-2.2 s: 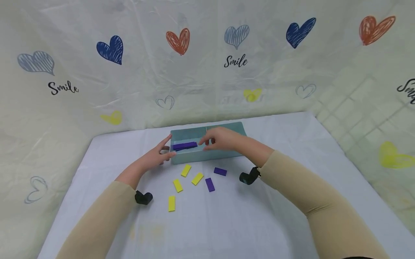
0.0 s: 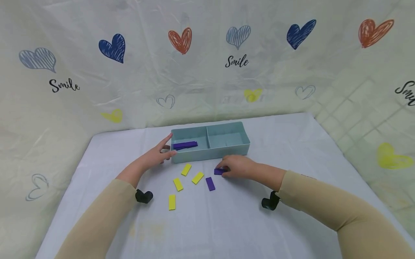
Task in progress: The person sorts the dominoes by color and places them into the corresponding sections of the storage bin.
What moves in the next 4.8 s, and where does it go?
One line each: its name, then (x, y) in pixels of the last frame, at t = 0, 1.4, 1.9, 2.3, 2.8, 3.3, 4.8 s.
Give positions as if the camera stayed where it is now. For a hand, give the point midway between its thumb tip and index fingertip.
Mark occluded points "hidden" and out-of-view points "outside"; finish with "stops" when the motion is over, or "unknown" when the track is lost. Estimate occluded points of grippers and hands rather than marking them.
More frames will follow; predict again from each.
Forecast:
purple domino: (220, 171) (211, 149) (198, 142) (190, 141) (182, 142) (178, 143) (178, 144)
right hand: (225, 175) (216, 151) (203, 144) (194, 142) (187, 142) (183, 143) (189, 142)

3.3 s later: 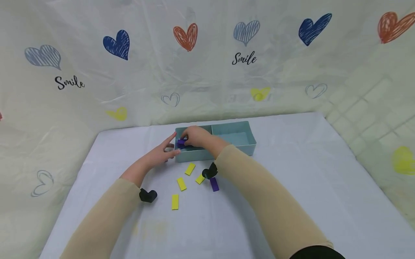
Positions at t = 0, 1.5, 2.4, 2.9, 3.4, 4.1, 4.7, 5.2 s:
right hand: (188, 142) (193, 142) (224, 163) (227, 169) (222, 182) (216, 186) (221, 183) (224, 185)

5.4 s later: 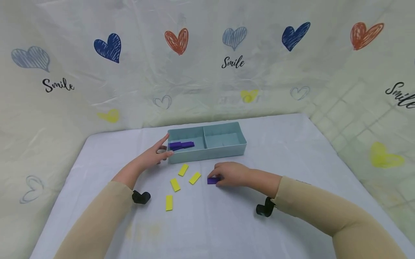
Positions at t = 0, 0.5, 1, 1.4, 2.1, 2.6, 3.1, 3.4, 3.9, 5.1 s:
purple domino: (213, 181) (213, 179) (212, 168) (205, 152) (187, 143) stops
right hand: (218, 184) (218, 181) (216, 170) (208, 155) (191, 145) (190, 143) (191, 143) (190, 144) (189, 141) (210, 165)

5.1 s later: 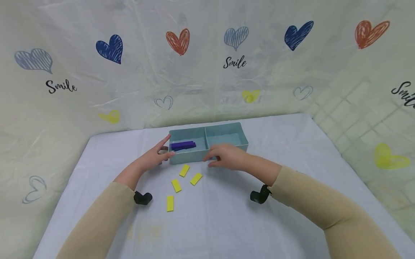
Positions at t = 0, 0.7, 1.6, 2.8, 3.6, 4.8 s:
yellow domino: (196, 178) (196, 178) (196, 179) (204, 165) (219, 140) (213, 143)
right hand: (212, 166) (205, 176) (201, 182) (208, 168) (222, 143) (217, 144)

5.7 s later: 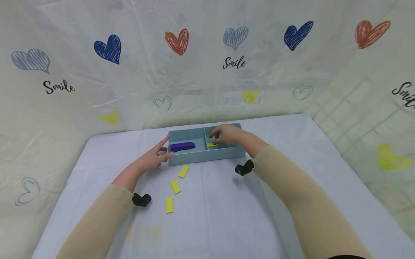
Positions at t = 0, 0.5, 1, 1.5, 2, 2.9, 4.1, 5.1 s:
yellow domino: (184, 172) (184, 172) (184, 172) (184, 172) (184, 172) (183, 173) (191, 175) (215, 144)
right hand: (216, 141) (219, 146) (218, 160) (209, 170) (197, 174) (187, 177) (196, 177) (219, 148)

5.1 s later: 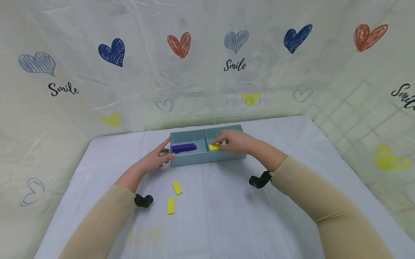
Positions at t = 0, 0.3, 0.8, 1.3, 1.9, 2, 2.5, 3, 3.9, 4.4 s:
yellow domino: (217, 145) (222, 140) (224, 141) stops
right hand: (220, 149) (227, 143) (229, 143) (230, 143) (230, 144) (230, 144) (229, 141) (230, 139) (226, 159) (205, 171)

